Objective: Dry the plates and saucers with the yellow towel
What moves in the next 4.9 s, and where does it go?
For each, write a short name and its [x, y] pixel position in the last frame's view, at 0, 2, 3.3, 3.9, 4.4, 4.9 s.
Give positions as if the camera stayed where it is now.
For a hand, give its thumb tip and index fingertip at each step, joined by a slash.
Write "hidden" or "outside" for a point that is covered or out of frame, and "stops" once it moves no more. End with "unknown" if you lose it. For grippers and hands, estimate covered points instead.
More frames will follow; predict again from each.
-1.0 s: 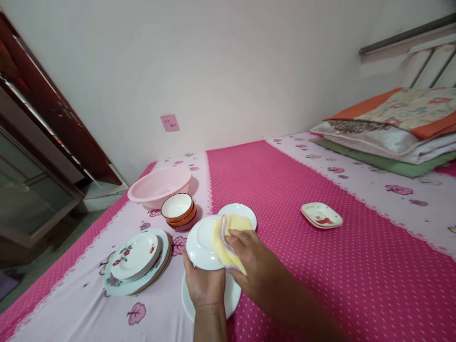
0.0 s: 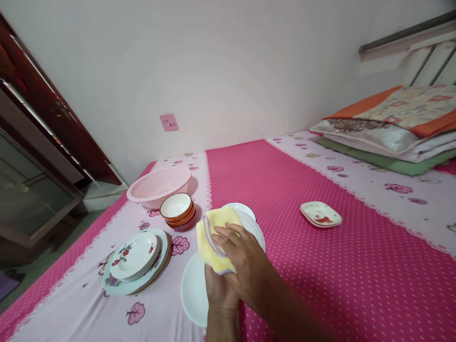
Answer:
yellow towel with purple trim: [217, 237] [213, 241] [228, 232] [200, 269] [211, 241] [220, 230]
white floral saucer with dark rim: hidden hidden [211, 241] [223, 241] [234, 241] [245, 240]
right hand: [232, 268]/[210, 239] [225, 271]/[204, 244] [236, 254]/[221, 232] [209, 300]/[193, 276] [223, 270]/[204, 245] [229, 253]/[214, 231]

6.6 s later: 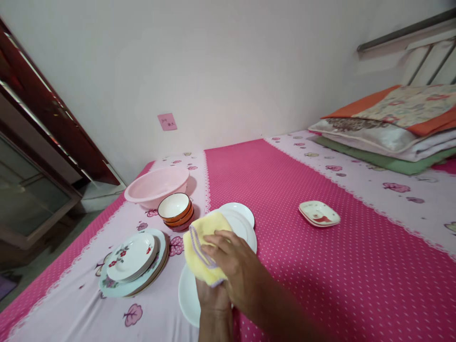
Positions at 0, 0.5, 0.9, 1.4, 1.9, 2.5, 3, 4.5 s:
yellow towel with purple trim: [205, 247] [253, 219] [251, 234] [253, 233] [200, 255] [258, 213] [259, 239] [299, 197]
white floral saucer with dark rim: [229, 238] [219, 240] [213, 241] [222, 235] [212, 240] [213, 239] [221, 237] [233, 218]
left hand: [210, 248]/[219, 235] [186, 245]/[196, 228] [181, 245]/[186, 228] [199, 240]/[199, 231] [191, 240]/[200, 224] [188, 242]/[191, 227] [203, 236]/[204, 233] [228, 231]/[224, 228]
right hand: [222, 267]/[200, 249] [253, 213]/[251, 214] [245, 217]/[237, 220] [237, 227]/[235, 220] [214, 277]/[195, 266] [261, 216]/[256, 211] [241, 229]/[241, 224] [308, 190]/[299, 185]

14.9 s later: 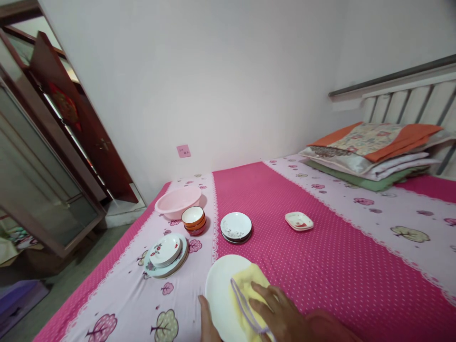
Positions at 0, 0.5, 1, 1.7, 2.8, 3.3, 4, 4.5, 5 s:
yellow towel with purple trim: [251, 299] [221, 300] [254, 278] [218, 299] [217, 299] [247, 279] [217, 302] [236, 270] [217, 311]
large plain white plate: [238, 301] [236, 300] [234, 300] [245, 299] [245, 299] [228, 301] [246, 301] [234, 302] [232, 296]
right hand: [263, 324]/[248, 301] [229, 324]/[221, 304] [270, 299]/[249, 277] [225, 316]/[216, 299] [225, 312]/[215, 300] [263, 291]/[243, 277] [226, 314]/[214, 299] [252, 282]/[232, 267] outside/[214, 326]

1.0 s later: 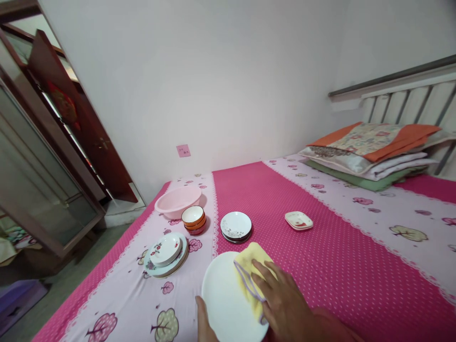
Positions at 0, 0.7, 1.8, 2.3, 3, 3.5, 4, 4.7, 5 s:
yellow towel with purple trim: [254, 276] [219, 296] [218, 297] [247, 277] [218, 299] [236, 268] [217, 308] [238, 287] [239, 301]
large plain white plate: [234, 297] [246, 297] [245, 297] [229, 299] [246, 299] [234, 300] [232, 294] [228, 300] [233, 301]
left hand: [200, 293]/[232, 279] [203, 297]/[223, 277] [199, 289]/[219, 272] [193, 294]/[228, 282] [194, 286]/[208, 265] [204, 288]/[229, 272] [200, 298]/[223, 295] [195, 289]/[224, 274] [215, 286]/[225, 277]
right hand: [270, 297]/[250, 275] [226, 313]/[216, 296] [225, 309]/[215, 298] [263, 289]/[244, 275] [226, 311]/[214, 296] [252, 280]/[232, 265] [226, 340]/[215, 323] [249, 324]/[231, 290] [246, 322]/[236, 305]

